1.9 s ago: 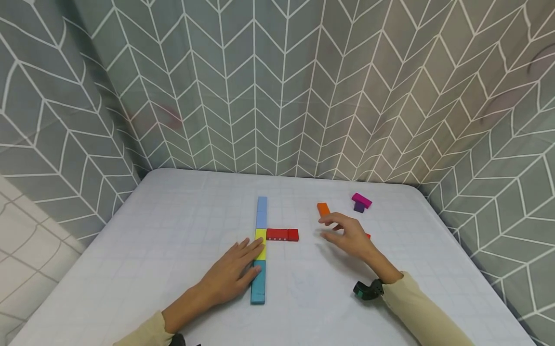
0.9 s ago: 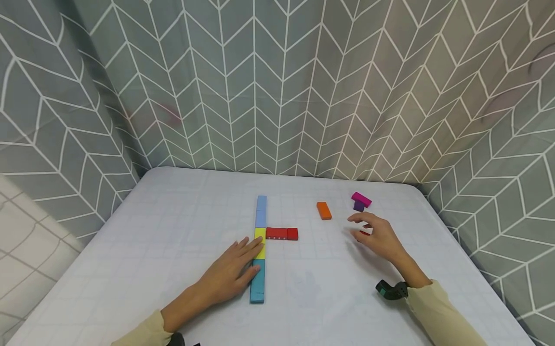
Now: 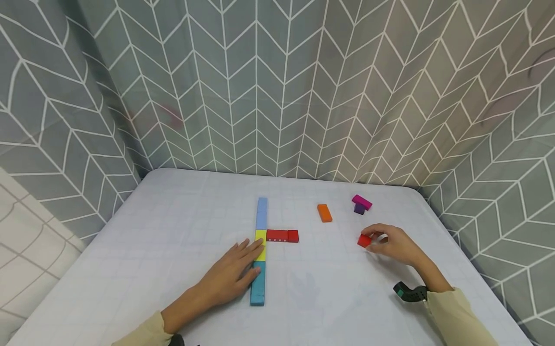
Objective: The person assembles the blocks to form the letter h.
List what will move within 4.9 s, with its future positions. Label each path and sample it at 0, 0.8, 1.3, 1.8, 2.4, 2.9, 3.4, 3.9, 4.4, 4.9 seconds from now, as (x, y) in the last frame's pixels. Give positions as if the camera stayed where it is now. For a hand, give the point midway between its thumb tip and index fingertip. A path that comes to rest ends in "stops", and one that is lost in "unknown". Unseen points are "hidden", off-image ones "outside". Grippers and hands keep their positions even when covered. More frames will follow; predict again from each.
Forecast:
small red square block: (364, 241) (362, 237) (361, 237) (359, 235) (348, 230) (340, 228) (333, 226) (326, 226) (322, 228) (316, 229)
right hand: (366, 243) (361, 240) (361, 240) (358, 238) (347, 233) (339, 231) (331, 228) (325, 228) (320, 229) (315, 233)

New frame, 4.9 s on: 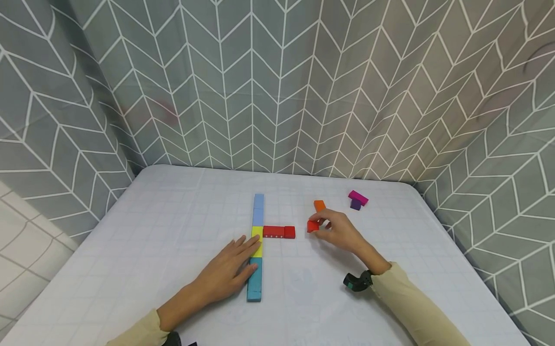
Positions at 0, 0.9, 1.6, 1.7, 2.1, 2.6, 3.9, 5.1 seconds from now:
small red square block: (313, 226) (304, 230) stops
right hand: (311, 229) (301, 233) (298, 233) (297, 233) (298, 233) (304, 228) (327, 214) (350, 204)

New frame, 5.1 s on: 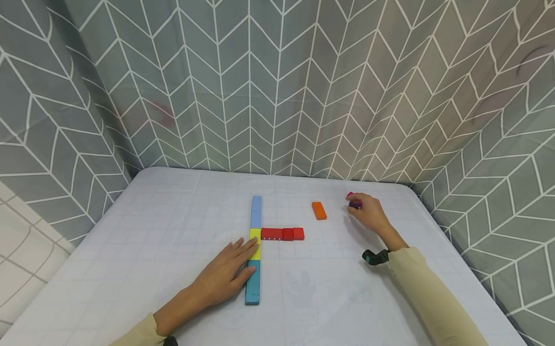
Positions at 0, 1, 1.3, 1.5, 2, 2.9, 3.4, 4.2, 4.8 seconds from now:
small dark purple block: (354, 205) (354, 206) (353, 207) (352, 207) (349, 206) (340, 207) (330, 211) (318, 222) (311, 229)
right hand: (348, 205) (353, 208) (352, 208) (352, 208) (349, 208) (338, 209) (328, 213) (316, 224) (309, 233)

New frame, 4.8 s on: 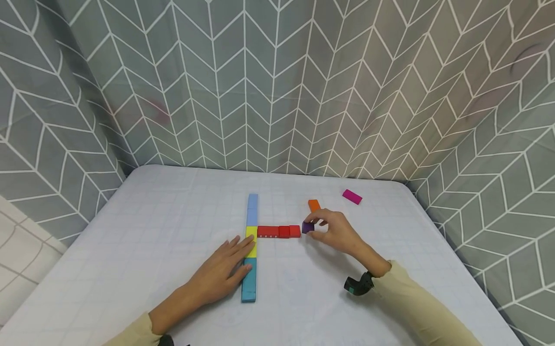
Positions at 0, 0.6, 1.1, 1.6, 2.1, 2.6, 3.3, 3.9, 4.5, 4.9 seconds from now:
small dark purple block: (308, 227) (302, 235) (298, 239) stops
right hand: (306, 231) (300, 238) (297, 241) (295, 243) (295, 245) (294, 244) (293, 244) (313, 214) (316, 214) (315, 219)

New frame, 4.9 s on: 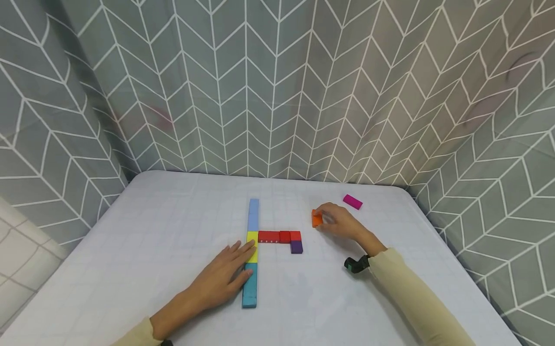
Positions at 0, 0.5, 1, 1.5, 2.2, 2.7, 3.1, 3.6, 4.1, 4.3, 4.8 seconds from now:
orange rectangular block: (317, 218) (317, 221) (313, 229) (311, 239) (309, 251) (304, 258) (302, 264) stops
right hand: (315, 223) (317, 226) (312, 235) (310, 246) (307, 258) (302, 266) (301, 273) (300, 271) (299, 270) (304, 262) (334, 220)

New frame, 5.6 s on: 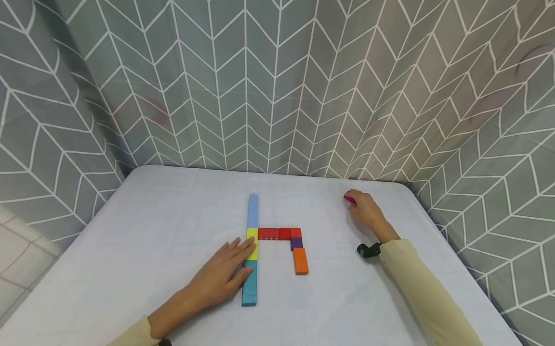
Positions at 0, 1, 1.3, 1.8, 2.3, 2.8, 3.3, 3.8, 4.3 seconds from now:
magenta rectangular block: (349, 199) (344, 203) (342, 202) (336, 203) (326, 207) (319, 223) (311, 243) (312, 266) (312, 284)
right hand: (349, 201) (343, 205) (341, 204) (333, 206) (323, 211) (315, 229) (308, 248) (307, 271) (305, 291)

